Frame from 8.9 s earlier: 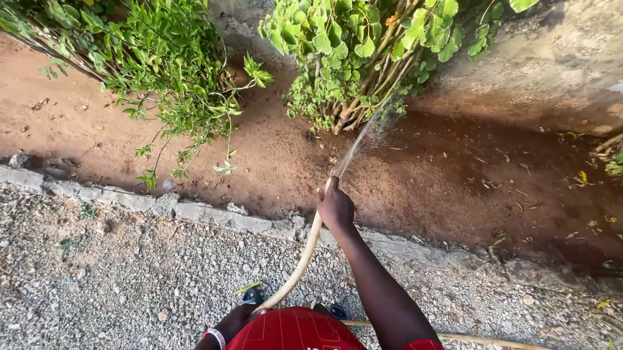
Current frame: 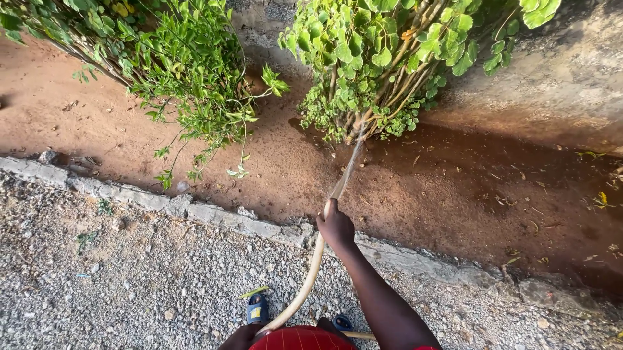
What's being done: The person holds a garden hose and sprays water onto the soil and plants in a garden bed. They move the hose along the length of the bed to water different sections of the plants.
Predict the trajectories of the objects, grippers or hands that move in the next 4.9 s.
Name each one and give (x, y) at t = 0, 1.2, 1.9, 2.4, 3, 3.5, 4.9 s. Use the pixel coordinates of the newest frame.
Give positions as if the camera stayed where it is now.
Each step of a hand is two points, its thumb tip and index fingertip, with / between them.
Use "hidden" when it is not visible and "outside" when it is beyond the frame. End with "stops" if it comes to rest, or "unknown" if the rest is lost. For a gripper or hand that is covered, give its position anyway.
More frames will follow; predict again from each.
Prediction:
beige garden hose: (313, 270) (314, 276) (308, 280) (306, 282) (301, 282) (302, 285) (280, 282)
left hand: (271, 330)/(275, 330) (267, 336)/(272, 330) (263, 341)/(270, 328) (265, 347)/(269, 333) (263, 349)/(267, 335) outside/(266, 335) (235, 340)/(229, 349)
right hand: (319, 215)/(329, 203) (339, 216)/(343, 214) (328, 215)/(331, 214) (324, 215)/(323, 214) (315, 212)/(317, 210) (317, 218)/(319, 217) (302, 218)/(304, 219)

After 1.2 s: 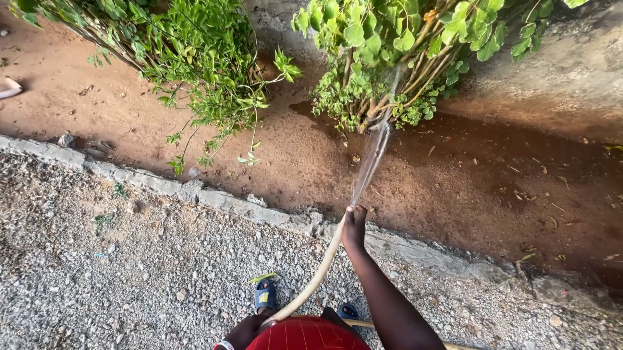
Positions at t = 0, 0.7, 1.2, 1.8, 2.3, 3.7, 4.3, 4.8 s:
beige garden hose: (324, 266) (318, 270) (316, 272) (311, 271) (312, 275) (290, 270) (286, 283) (311, 295)
left hand: (276, 322)/(282, 317) (273, 327)/(279, 315) (274, 333)/(279, 320) (272, 336)/(277, 322) (271, 336)/(276, 321) (245, 324)/(239, 333) (244, 335)/(247, 320) outside/(273, 339)
right hand: (351, 207)/(355, 206) (340, 206)/(343, 205) (335, 206)/(335, 205) (327, 203)/(329, 201) (329, 208)/(330, 208) (313, 209)/(316, 209) (312, 212)/(322, 214) (330, 229)/(334, 226)

